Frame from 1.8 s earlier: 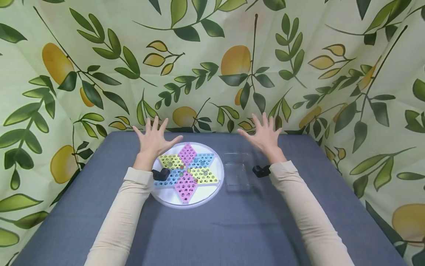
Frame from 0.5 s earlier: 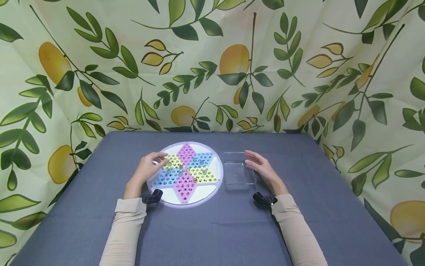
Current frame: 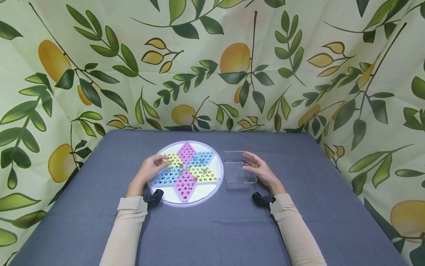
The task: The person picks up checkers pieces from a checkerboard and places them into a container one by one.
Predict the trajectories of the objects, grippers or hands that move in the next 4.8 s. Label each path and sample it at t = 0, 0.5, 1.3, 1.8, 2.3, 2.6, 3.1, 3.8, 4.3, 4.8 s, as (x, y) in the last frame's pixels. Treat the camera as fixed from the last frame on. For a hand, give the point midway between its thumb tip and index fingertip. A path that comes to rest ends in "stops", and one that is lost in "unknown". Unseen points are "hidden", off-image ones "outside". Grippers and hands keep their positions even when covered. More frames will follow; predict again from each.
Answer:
clear glass marble: (169, 162) (168, 161) (170, 159) (179, 156) (189, 153) (196, 154) (207, 157) (220, 163) (225, 167) (228, 172)
left hand: (169, 162) (169, 163) (170, 161) (179, 157) (189, 154) (198, 155) (208, 158) (221, 164) (227, 169) (229, 173)

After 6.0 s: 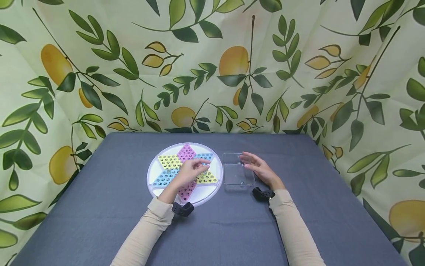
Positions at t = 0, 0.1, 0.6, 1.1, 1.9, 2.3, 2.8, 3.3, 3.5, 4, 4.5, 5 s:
green glass marble: (169, 172) (169, 172) (169, 172) (169, 172) (169, 172) (169, 172) (169, 171) (169, 171) (169, 171) (170, 168) (174, 167) (181, 165)
left hand: (211, 166) (208, 165) (194, 161) (180, 162) (172, 168) (170, 171) (169, 173) (169, 173) (169, 173) (170, 170) (174, 169) (182, 167)

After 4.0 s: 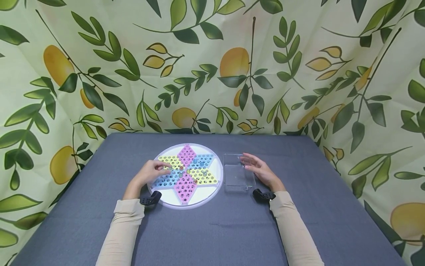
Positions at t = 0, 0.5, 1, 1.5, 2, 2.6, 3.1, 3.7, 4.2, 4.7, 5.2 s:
green glass marble: (171, 168) (174, 168) (181, 166) (186, 165) (191, 162) (199, 162) (206, 163) (214, 165) (220, 168) (224, 172) (226, 174)
left hand: (171, 171) (174, 169) (183, 168) (188, 166) (193, 163) (201, 162) (209, 163) (218, 167) (223, 170) (228, 175) (229, 177)

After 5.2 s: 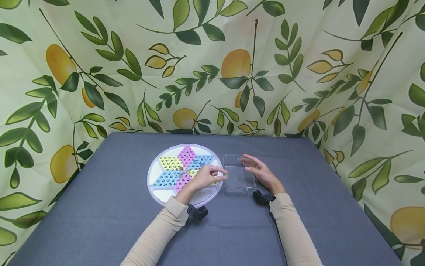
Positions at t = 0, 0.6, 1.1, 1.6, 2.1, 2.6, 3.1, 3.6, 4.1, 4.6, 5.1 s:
green glass marble: (226, 175) (246, 186) stops
left hand: (229, 178) (226, 175) (219, 170) (211, 168) (204, 165) (197, 165) (190, 164) (187, 166) (184, 167) stops

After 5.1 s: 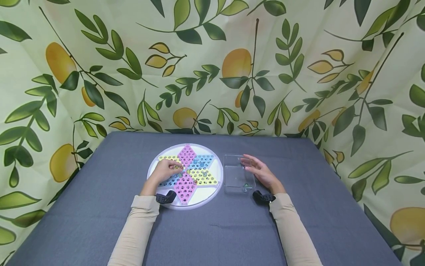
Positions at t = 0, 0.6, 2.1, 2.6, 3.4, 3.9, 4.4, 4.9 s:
red glass marble: (182, 167) (182, 167) (197, 161) (204, 160) (212, 163) (217, 163) (221, 166) (224, 169)
left hand: (183, 170) (183, 169) (199, 162) (206, 162) (214, 164) (219, 165) (224, 169) (227, 171)

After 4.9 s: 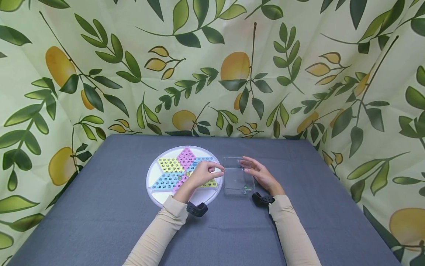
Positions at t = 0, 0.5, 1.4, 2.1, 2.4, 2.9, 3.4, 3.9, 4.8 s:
red glass marble: (223, 171) (226, 174) (244, 179) stops
left hand: (226, 173) (228, 175) (215, 170) (201, 169) (196, 169) (189, 170) (185, 172) (183, 175) (182, 178)

